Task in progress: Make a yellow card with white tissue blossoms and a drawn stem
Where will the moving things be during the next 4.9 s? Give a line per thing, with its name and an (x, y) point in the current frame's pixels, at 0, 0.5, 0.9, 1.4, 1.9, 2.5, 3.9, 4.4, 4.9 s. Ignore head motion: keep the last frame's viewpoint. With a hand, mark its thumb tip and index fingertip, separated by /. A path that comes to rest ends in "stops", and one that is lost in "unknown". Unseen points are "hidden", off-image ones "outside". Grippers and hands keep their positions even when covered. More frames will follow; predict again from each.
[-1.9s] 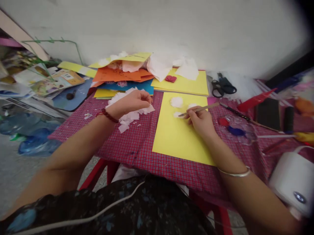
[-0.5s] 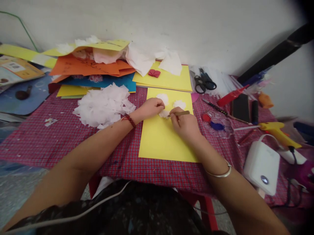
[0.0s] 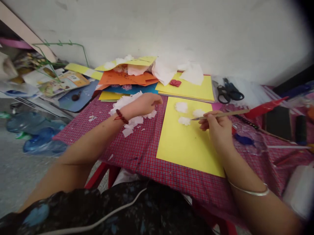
thin wooden pointed tool: (220, 115) (216, 116) (207, 118) (208, 118) (220, 116) (201, 122) (214, 117) (206, 118) (206, 117)
small white tissue square: hidden (164, 105) (184, 115) (181, 118) (186, 124) (184, 121) hidden hidden hidden
small white tissue square: hidden hidden hidden hidden hidden hidden (158, 109) (176, 116) (184, 123)
left hand: (153, 106)/(161, 107) (160, 105)/(159, 107) (183, 116)/(182, 115) (179, 116)/(179, 118) (181, 121)/(182, 122) (179, 117)/(181, 119) (154, 110)/(150, 113) (178, 118)/(178, 114) (179, 123)/(181, 124)
right hand: (207, 113)/(206, 116) (201, 114)/(202, 118) (196, 118)/(194, 120) (196, 118)/(195, 119) (205, 115)/(202, 117) (192, 122)/(188, 123) (199, 115)/(200, 118) (194, 118)/(193, 120) (195, 115)/(195, 117)

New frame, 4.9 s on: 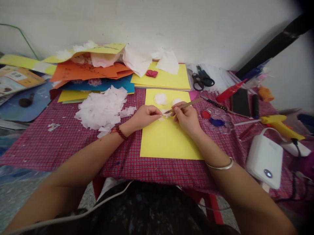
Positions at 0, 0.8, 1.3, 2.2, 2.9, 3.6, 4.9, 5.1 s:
thin wooden pointed tool: (183, 106) (178, 109) (192, 105) (189, 105) (182, 107) (187, 106) (190, 105) (190, 105)
small white tissue square: hidden hidden hidden (125, 103) (155, 112) (165, 115) hidden hidden
left hand: (159, 116)/(161, 118) (160, 110)/(161, 112) (158, 115)/(161, 116) (125, 103)/(122, 104) (155, 112)/(155, 112) (162, 115)/(163, 114) (129, 109)/(132, 110) (125, 107)/(130, 106)
right hand: (173, 107)/(173, 108) (170, 112)/(168, 113) (179, 105)/(178, 107) (177, 104)/(178, 109) (172, 106)/(173, 109) (176, 108)/(174, 110) (178, 104)/(179, 108) (178, 103)/(179, 108)

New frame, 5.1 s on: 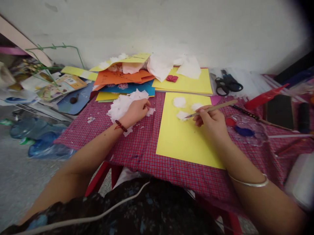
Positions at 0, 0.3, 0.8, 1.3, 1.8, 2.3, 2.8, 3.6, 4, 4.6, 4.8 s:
thin wooden pointed tool: (211, 109) (210, 109) (210, 109) (206, 111) (205, 111) (208, 109) (203, 113) (204, 112) (204, 112) (204, 111) (207, 111)
small white tissue square: hidden hidden (164, 110) (180, 106) (175, 123) (184, 117) (181, 119) hidden hidden hidden hidden
left hand: (145, 108)/(150, 108) (148, 112)/(149, 114) (162, 107)/(160, 114) (177, 112)/(177, 105) (174, 120)/(175, 122) (177, 118)/(178, 119) (178, 116)/(179, 116) (167, 121)/(171, 119) (173, 121)/(172, 122) (172, 109)/(166, 116) (149, 101)/(156, 100)
right hand: (198, 107)/(198, 112) (197, 108)/(198, 112) (197, 108)/(197, 111) (193, 111)/(194, 114) (194, 108)/(193, 112) (198, 106)/(197, 111) (192, 112)/(191, 115) (193, 111)/(193, 115) stops

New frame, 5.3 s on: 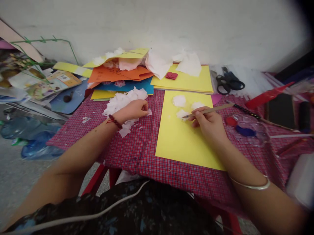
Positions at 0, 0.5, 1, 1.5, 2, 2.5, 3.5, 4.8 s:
thin wooden pointed tool: (208, 111) (208, 110) (209, 111) (210, 110) (206, 110) (213, 111) (218, 109) (208, 110)
small white tissue square: (149, 112) (149, 112) (153, 111) (183, 114) (175, 118) (184, 118) hidden hidden
left hand: (148, 113)/(146, 113) (149, 109)/(150, 107) (154, 112)/(152, 111) (180, 118)/(183, 113) (176, 118)/(175, 121) (180, 118)/(180, 120) (170, 95)/(169, 100) (160, 122)/(158, 121)
right hand: (194, 111)/(194, 114) (193, 110)/(194, 114) (194, 108)/(195, 113) (197, 107)/(198, 111) (193, 108)/(194, 111) (198, 109)/(199, 113) (204, 108)/(202, 110) (198, 109)/(199, 112)

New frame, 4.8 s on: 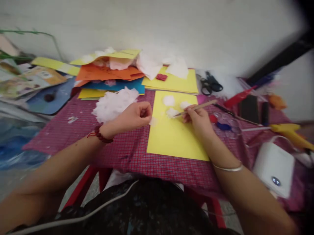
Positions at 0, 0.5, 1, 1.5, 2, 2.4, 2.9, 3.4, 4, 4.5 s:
thin wooden pointed tool: (195, 108) (192, 110) (194, 109) (193, 110) (185, 115) (195, 109) (197, 109) (191, 112) (195, 109) (193, 109)
small white tissue square: (153, 121) (168, 112) (174, 117) (175, 113) (172, 114) hidden hidden hidden hidden hidden
small white tissue square: hidden hidden (117, 128) (117, 128) (117, 128) (117, 128) (132, 126) (150, 124) (167, 108) (171, 114)
left hand: (152, 119)/(151, 119) (169, 109)/(168, 108) (170, 116)/(172, 117) (171, 114)/(173, 115) (169, 109)/(170, 110) (130, 100)/(131, 101) (117, 131)/(118, 133) (150, 125)/(148, 127) (165, 108)/(164, 108) (169, 113)/(167, 113)
right hand: (187, 108)/(188, 111) (181, 109)/(182, 113) (184, 107)/(185, 110) (182, 111)/(181, 113) (178, 115)/(175, 116) (186, 108)/(186, 111) (186, 110)/(185, 112) (183, 110)/(180, 111) (189, 104)/(185, 112) (184, 106)/(181, 111)

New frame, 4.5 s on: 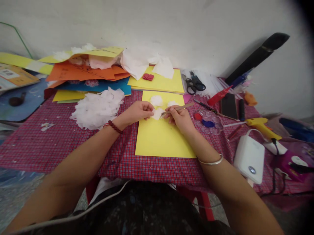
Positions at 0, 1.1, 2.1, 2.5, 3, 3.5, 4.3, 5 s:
thin wooden pointed tool: (177, 109) (173, 114) (181, 109) (185, 108) (183, 108) (185, 107) (193, 104) (180, 109)
small white tissue square: hidden hidden hidden hidden (156, 111) (163, 114) (165, 115) hidden
left hand: (155, 114)/(153, 114) (156, 113)/(157, 114) (103, 136)/(104, 132) (101, 124)/(102, 128) (159, 114)/(155, 111) (161, 119)/(161, 122) (161, 115)/(163, 112) (156, 108)/(157, 109)
right hand: (169, 106)/(166, 111) (165, 115)/(162, 116) (173, 107)/(171, 111) (175, 107)/(173, 110) (176, 103)/(175, 110) (178, 102)/(176, 109) (183, 101)/(180, 108) (172, 108)/(170, 112)

